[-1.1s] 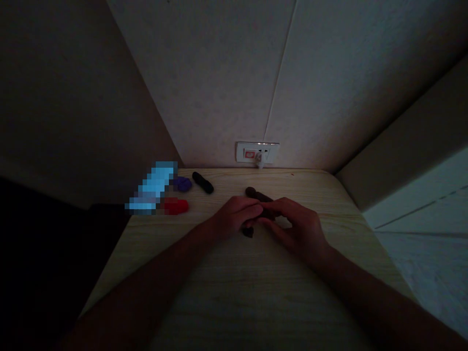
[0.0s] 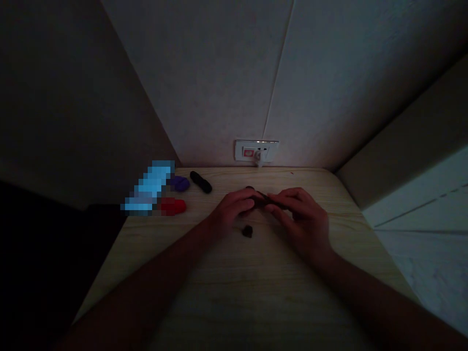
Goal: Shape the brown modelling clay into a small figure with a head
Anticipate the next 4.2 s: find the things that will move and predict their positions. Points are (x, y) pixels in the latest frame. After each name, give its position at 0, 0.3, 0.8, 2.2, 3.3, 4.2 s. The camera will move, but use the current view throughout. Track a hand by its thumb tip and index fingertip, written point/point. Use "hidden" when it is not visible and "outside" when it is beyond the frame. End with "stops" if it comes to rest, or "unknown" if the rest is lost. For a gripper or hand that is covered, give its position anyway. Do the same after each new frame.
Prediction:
large brown clay lump: (263, 201) (266, 200) (268, 202) (245, 182) (259, 222) (249, 228)
small brown clay lump: (247, 231) (247, 231) (247, 231) (248, 230) (264, 213) hidden
left hand: (257, 203)/(266, 206) (266, 206)/(259, 199) (267, 206)/(271, 206) (245, 181)/(243, 183) (267, 234)/(270, 227) (253, 234)/(250, 225)
right hand: (269, 206)/(267, 197) (274, 200)/(280, 196) (266, 209)/(263, 198) (251, 234)/(247, 236) (266, 226)/(264, 212) (254, 233)/(253, 225)

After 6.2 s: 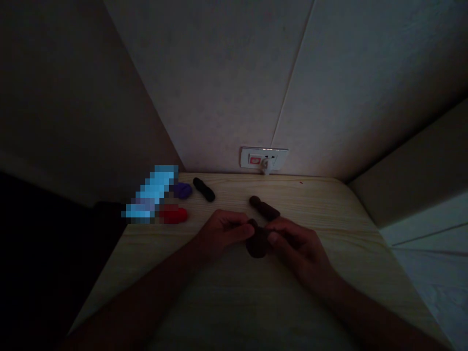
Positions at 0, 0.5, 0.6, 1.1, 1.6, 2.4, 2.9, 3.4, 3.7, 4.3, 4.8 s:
large brown clay lump: (258, 242) (265, 235) (267, 234) (268, 237) (263, 234) (266, 233) (268, 232) (261, 234) (260, 237) (262, 235) (264, 231)
left hand: (257, 229)/(254, 240) (260, 232)/(258, 224) (262, 236)/(260, 228) (269, 255)/(264, 226) (261, 230)/(261, 227) (264, 241)/(259, 231) (268, 245)/(267, 222) (261, 234)/(263, 232) (261, 233)/(258, 230) (264, 231)/(259, 227) (265, 241)/(259, 226)
right hand: (267, 235)/(261, 236) (257, 249)/(263, 224) (260, 246)/(263, 229) (263, 245)/(262, 235) (261, 244)/(262, 231) (256, 248)/(260, 226) (271, 241)/(261, 235) (259, 246)/(262, 245) (263, 239)/(260, 243) (266, 233)/(266, 225) (263, 238)/(265, 232)

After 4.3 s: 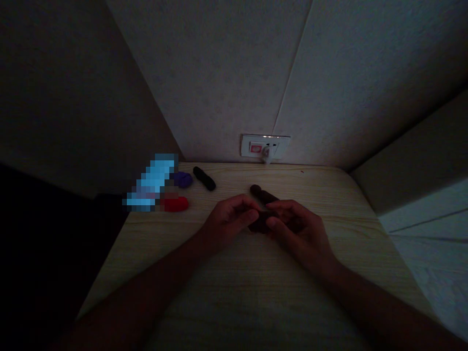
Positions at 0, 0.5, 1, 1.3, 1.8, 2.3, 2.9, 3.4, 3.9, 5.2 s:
large brown clay lump: (263, 221) (265, 217) (265, 215) (269, 220) (265, 218) (265, 218) (264, 215) (266, 212) (286, 194) (255, 228)
left hand: (265, 217)/(260, 214) (266, 227)/(260, 213) (264, 221)/(257, 214) (266, 227)/(261, 221) (270, 227)/(270, 213) (261, 221)/(264, 218) (265, 218)/(268, 208) (272, 220)/(267, 208) (292, 203)/(297, 188) (257, 220)/(253, 224)
right hand: (266, 219)/(267, 212) (264, 223)/(265, 218) (259, 231)/(267, 205) (263, 229)/(259, 211) (267, 226)/(258, 217) (260, 230)/(263, 223) (260, 229)/(265, 213) (263, 225)/(265, 221) (293, 194)/(291, 198) (259, 221)/(270, 216)

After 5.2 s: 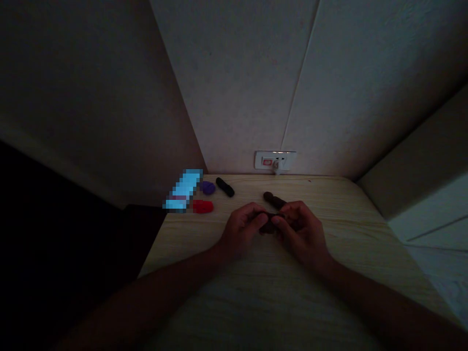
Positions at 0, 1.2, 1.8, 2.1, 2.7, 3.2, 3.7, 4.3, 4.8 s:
left hand: (270, 214)/(267, 221) (270, 228)/(270, 222) (272, 224)/(278, 223) (268, 215)/(277, 219) (269, 219)/(266, 215) (275, 225)/(269, 217) (272, 222)/(268, 223) stops
right hand: (273, 217)/(282, 215) (271, 237)/(271, 223) (273, 228)/(275, 237) (279, 217)/(277, 234) (273, 222)/(269, 220) (273, 227)/(267, 211) (273, 229)/(269, 218) (273, 229)/(275, 240) (270, 236)/(268, 219)

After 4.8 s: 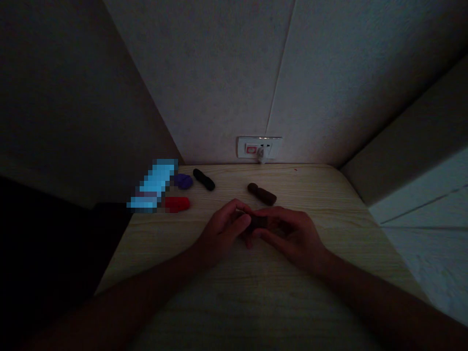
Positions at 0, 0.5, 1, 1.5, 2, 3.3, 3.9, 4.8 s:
large brown clay lump: (257, 222) (248, 221) (248, 223) (245, 227) (241, 227) (238, 226) (237, 225) (230, 224)
tiny bit of brown clay: hidden hidden hidden hidden hidden hidden (266, 214) (258, 223)
left hand: (255, 216)/(251, 218) (259, 226)/(255, 222) (261, 231)/(253, 219) (261, 237)/(260, 225) (260, 235)/(252, 228) (257, 234)/(250, 231) (247, 226)/(253, 225) (244, 220)/(251, 215)
right hand: (254, 235)/(252, 216) (258, 227)/(252, 220) (257, 234)/(259, 218) (261, 236)/(263, 230) (254, 240)/(254, 233) (262, 239)/(263, 237) (259, 219)/(261, 212) (258, 221)/(256, 229)

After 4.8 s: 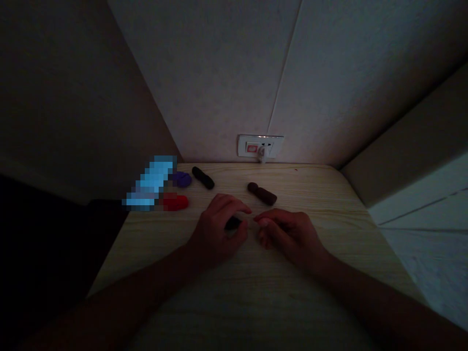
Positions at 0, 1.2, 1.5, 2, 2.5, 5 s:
tiny bit of brown clay: (258, 223) (259, 216) (267, 218) hidden hidden hidden
left hand: (244, 220)/(252, 216) (243, 218)/(249, 207) (242, 204)/(248, 194) (237, 138)/(281, 138) (172, 84)/(233, 83) (267, 123)/(268, 117)
right hand: (258, 222)/(256, 229) (262, 217)/(251, 216) (255, 223)/(264, 221) (247, 208)/(235, 156) unknown

